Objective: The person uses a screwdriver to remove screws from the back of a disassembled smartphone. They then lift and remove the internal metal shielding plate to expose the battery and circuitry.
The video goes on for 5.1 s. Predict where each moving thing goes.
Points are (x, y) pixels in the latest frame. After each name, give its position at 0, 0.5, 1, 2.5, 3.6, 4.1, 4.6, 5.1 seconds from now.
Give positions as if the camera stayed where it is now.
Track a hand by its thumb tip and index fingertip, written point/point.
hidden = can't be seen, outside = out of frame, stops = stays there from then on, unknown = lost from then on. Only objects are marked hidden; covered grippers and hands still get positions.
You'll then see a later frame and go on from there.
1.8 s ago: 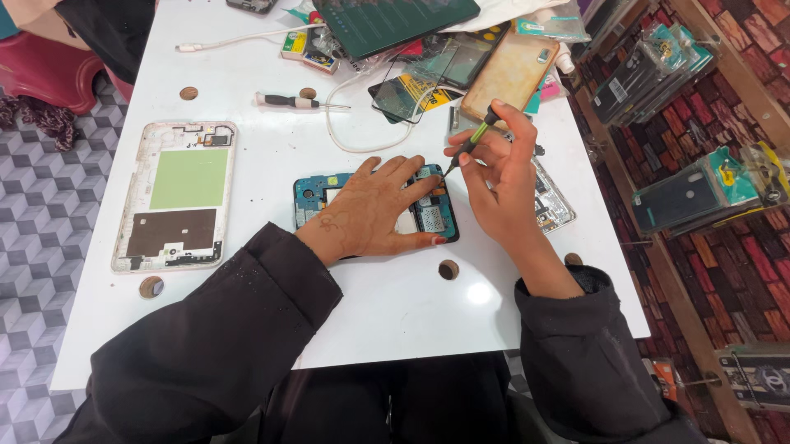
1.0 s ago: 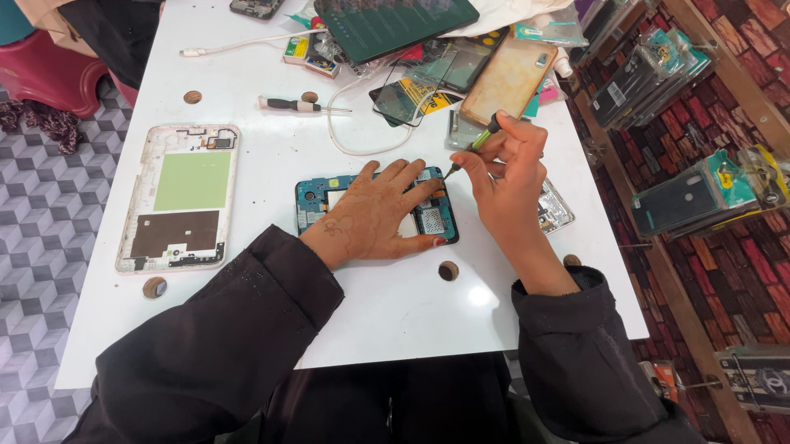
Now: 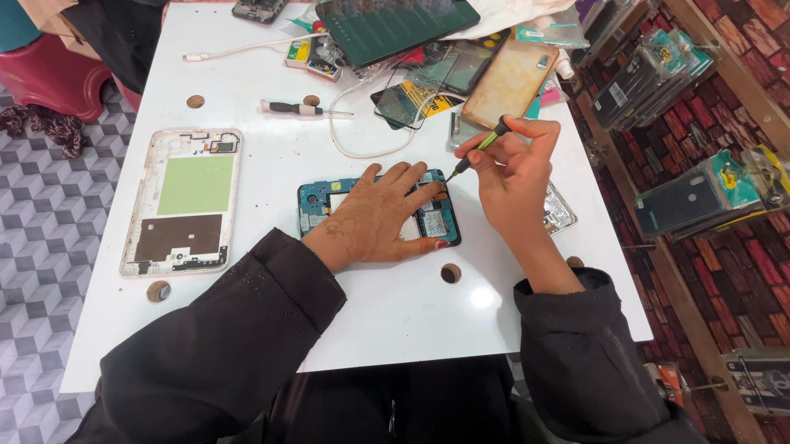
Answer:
right hand: (473, 149)/(508, 126) (470, 157)/(505, 131) (474, 157)/(506, 135) (460, 165)/(501, 137) (472, 161)/(497, 135) (464, 164)/(493, 136) (467, 162)/(497, 138) (469, 162)/(501, 139)

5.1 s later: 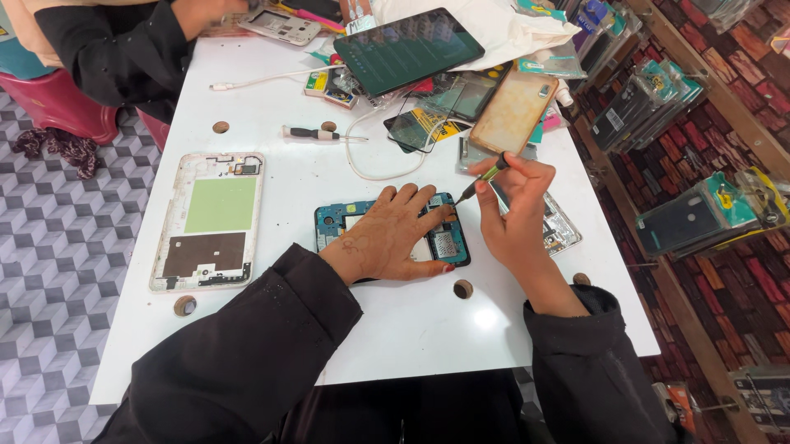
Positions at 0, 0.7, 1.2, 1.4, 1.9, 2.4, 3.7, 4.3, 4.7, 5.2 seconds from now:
green and black precision screwdriver: (486, 176) (483, 181) (483, 182) (485, 177) (508, 169) (458, 190) (474, 189) (472, 218) (474, 231) (460, 221)
left hand: (447, 271)/(446, 210) (447, 271)/(448, 210) (446, 271)/(446, 212) (445, 271)/(445, 211) (446, 270)/(445, 211) (353, 161)/(345, 150) (314, 152)/(319, 146) (434, 220)/(432, 221) (439, 222)/(441, 221) (439, 219)/(440, 223)
right hand: (478, 184)/(508, 163) (466, 189)/(503, 165) (464, 188)/(506, 165) (475, 185)/(506, 160) (496, 173)/(531, 143) (427, 240)/(440, 171) (442, 216)/(459, 164) (441, 214)/(444, 203) (448, 218)/(445, 212) (459, 214)/(451, 209)

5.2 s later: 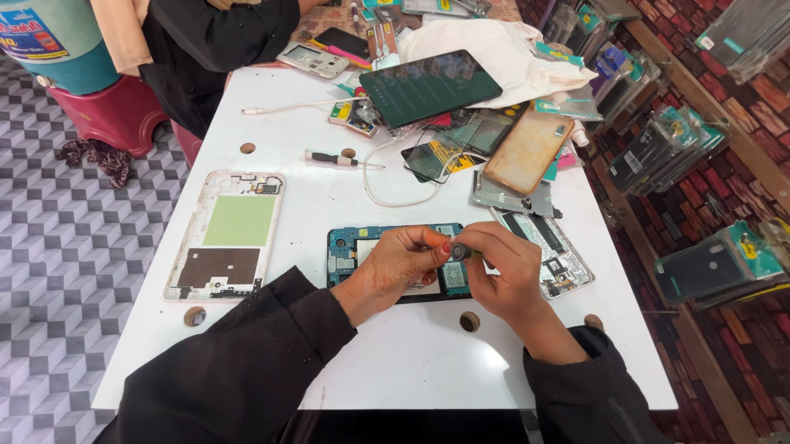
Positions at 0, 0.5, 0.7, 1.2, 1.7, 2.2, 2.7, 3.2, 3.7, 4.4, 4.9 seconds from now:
green and black precision screwdriver: (470, 253) (495, 236) (491, 234) (490, 233) (496, 225) (499, 233) (489, 261) (486, 265) (485, 264) (489, 250) (492, 259)
left hand: (449, 249)/(450, 252) (454, 256)/(460, 237) (457, 277)/(459, 259) (453, 312)/(456, 289) (450, 311)/(459, 290) (438, 310)/(455, 287) stops
right hand: (469, 246)/(461, 240) (479, 225)/(481, 224) (477, 226)/(481, 224) (480, 229)/(484, 220) (486, 223)/(491, 219) (490, 230)/(494, 223) (489, 269)/(480, 255) (480, 274)/(476, 260) (477, 275)/(470, 260) (474, 258)/(482, 249) (485, 267)/(475, 251)

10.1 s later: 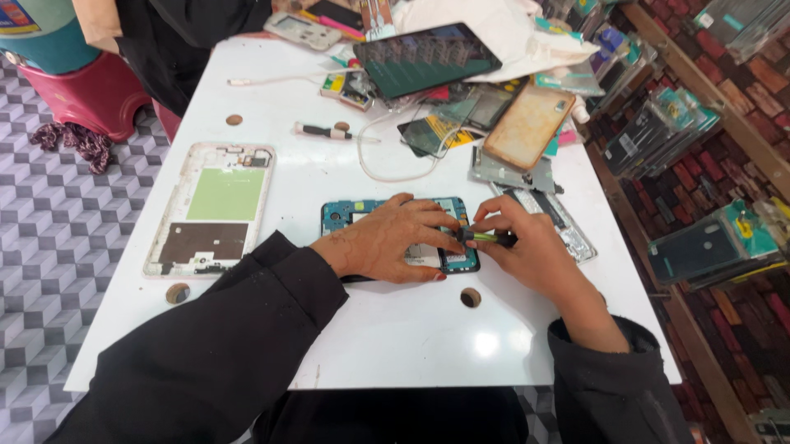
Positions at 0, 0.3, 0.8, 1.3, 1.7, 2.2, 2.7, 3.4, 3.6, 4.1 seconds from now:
green and black precision screwdriver: (486, 237) (492, 231) (483, 239) (494, 223) (502, 218) (495, 212) (501, 204) (506, 204) (506, 208) (506, 216)
right hand: (474, 246)/(483, 217) (480, 238)/(480, 211) (479, 248)/(476, 227) (488, 231)/(492, 214) (493, 226)/(497, 210) (493, 220)/(494, 215) (496, 211)/(500, 212) (498, 212)/(498, 210) (494, 212)/(495, 203) (482, 222)/(504, 200)

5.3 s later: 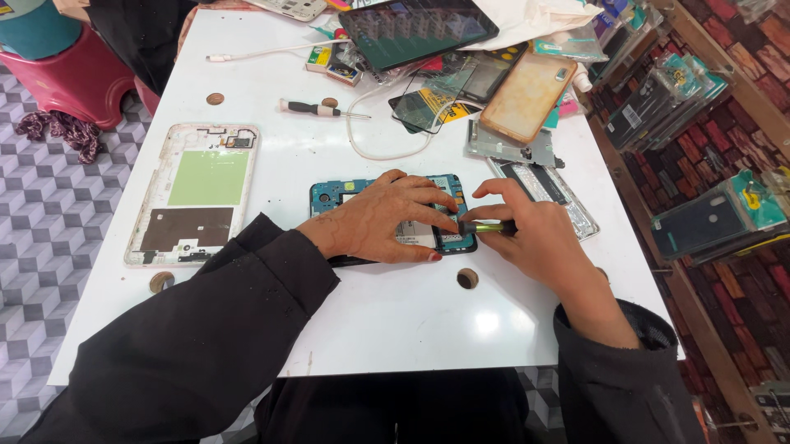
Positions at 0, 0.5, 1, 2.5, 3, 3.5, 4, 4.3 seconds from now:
green and black precision screwdriver: (489, 227) (523, 178) (520, 180) (508, 187) (497, 189) (502, 185) (502, 197) (496, 188)
left hand: (436, 264)/(451, 238) (439, 265)/(453, 234) (443, 277)/(454, 234) (442, 282)/(456, 235) (447, 273)/(457, 232) stops
right hand: (478, 236)/(484, 194) (515, 186)/(515, 177) (513, 189)/(556, 147) (484, 202)/(535, 165) (483, 206)/(522, 169) (494, 199)/(530, 159) (473, 215)/(531, 174) (483, 214)/(515, 164)

